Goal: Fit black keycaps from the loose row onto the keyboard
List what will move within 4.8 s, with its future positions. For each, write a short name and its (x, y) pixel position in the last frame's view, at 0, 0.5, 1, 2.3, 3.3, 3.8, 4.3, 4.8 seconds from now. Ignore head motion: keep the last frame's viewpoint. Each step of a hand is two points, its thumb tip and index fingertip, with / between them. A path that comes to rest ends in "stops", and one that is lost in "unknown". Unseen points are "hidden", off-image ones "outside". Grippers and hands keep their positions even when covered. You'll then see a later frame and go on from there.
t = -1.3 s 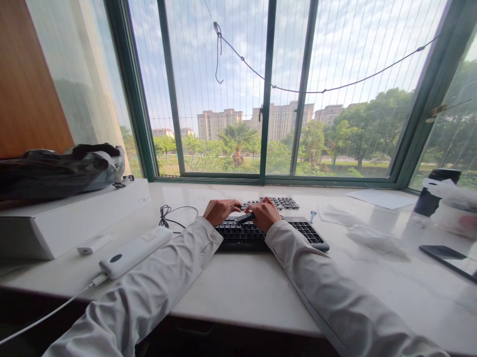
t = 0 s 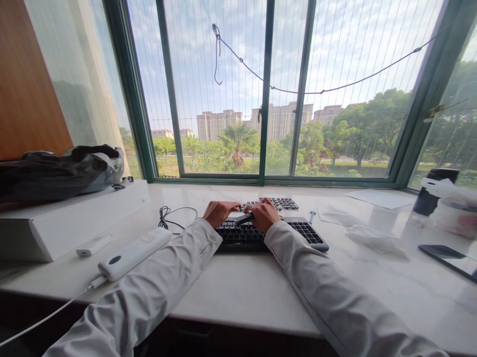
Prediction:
black cleaning brush tool: (244, 218) (245, 218) (245, 213) (245, 217) (259, 210) stops
black keycap: hidden hidden hidden hidden (232, 206) (237, 195) hidden hidden
left hand: (237, 208)/(243, 206) (240, 211)/(246, 207) (236, 213)/(244, 205) (239, 215)/(242, 207) (232, 210)/(234, 205) (237, 198)/(238, 195) (243, 202)/(244, 200) (243, 203)/(245, 203)
right hand: (253, 219)/(246, 213) (250, 215)/(248, 213) (250, 214)/(246, 211) (253, 217)/(246, 211) (266, 214)/(266, 213) stops

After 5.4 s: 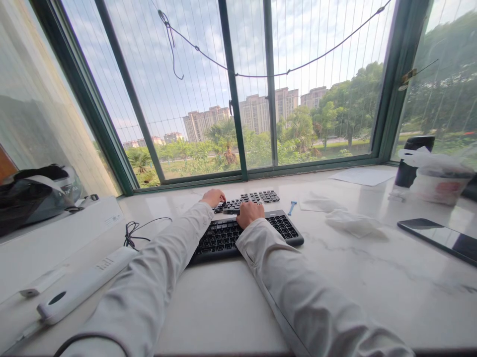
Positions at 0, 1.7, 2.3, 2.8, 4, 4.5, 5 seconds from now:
black cleaning brush tool: (233, 211) hidden (224, 203) (225, 203) (218, 201) stops
left hand: (224, 202)/(225, 203) (207, 237)/(208, 231) stops

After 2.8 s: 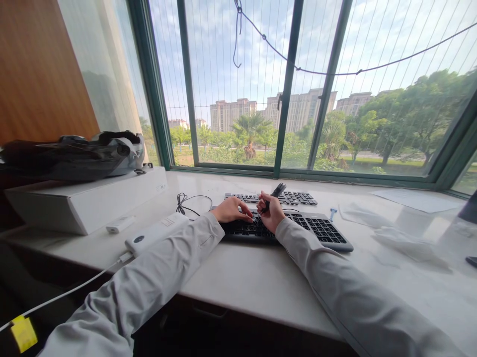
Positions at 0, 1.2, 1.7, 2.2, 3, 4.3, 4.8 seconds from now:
black cleaning brush tool: (275, 194) (270, 191) (262, 191) (266, 190) stops
right hand: (262, 188)/(262, 198) (256, 190)/(258, 199) (250, 190)/(251, 200) (254, 190)/(259, 203) (253, 192)/(260, 201) (257, 189)/(264, 202) unknown

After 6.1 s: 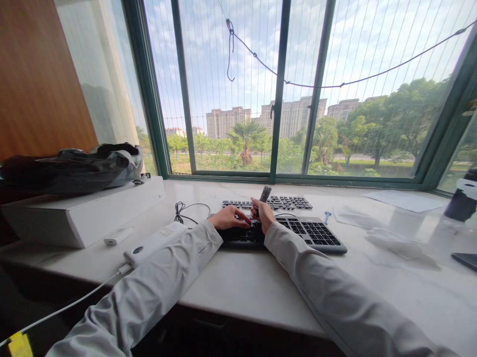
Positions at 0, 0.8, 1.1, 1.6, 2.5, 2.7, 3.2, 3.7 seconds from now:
black cleaning brush tool: (265, 195) (269, 197) (266, 196) (262, 196) (253, 202) (261, 200) (259, 201) (251, 207)
left hand: (251, 227)/(251, 223) (250, 227)/(251, 223) (250, 227)/(251, 224) (250, 227)/(252, 224) (250, 227)/(247, 226) (251, 228)/(249, 225) (248, 212)/(247, 210) (247, 211)/(243, 211)
right hand: (251, 198)/(258, 208) (256, 194)/(262, 205) (252, 197)/(258, 206) (249, 196)/(257, 209) (240, 207)/(248, 217) (246, 201)/(254, 213) (257, 202)/(259, 209) (252, 210)/(253, 209)

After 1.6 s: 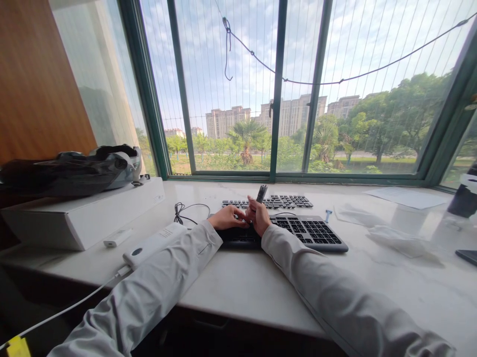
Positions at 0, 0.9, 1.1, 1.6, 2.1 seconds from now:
black cleaning brush tool: (261, 195) (253, 202) (260, 199) (259, 200) (251, 207)
left hand: (250, 227)/(251, 223) (250, 227)/(247, 225) (251, 227)/(248, 225) (248, 212)/(246, 210) (246, 210)/(242, 210)
right hand: (248, 196)/(256, 209) (239, 207)/(248, 217) (245, 201)/(254, 213) (256, 201)/(258, 208) (252, 209)/(253, 208)

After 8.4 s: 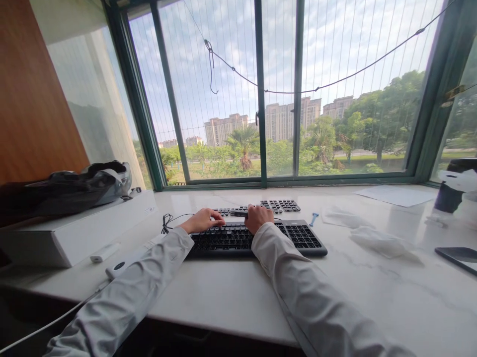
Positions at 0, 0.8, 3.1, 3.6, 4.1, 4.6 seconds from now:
black cleaning brush tool: (240, 213) (250, 204) (233, 205) (237, 204) (227, 218) (226, 219)
left hand: (226, 222)/(225, 223) (227, 235)/(229, 230) (226, 235)/(225, 234) (226, 234)/(226, 230) (220, 218)/(222, 211) (220, 223)/(225, 215)
right hand: (247, 217)/(249, 215) (237, 199)/(239, 212) (220, 206)/(228, 220) (223, 204)/(228, 218) (231, 221)/(231, 217) (230, 222)/(229, 217)

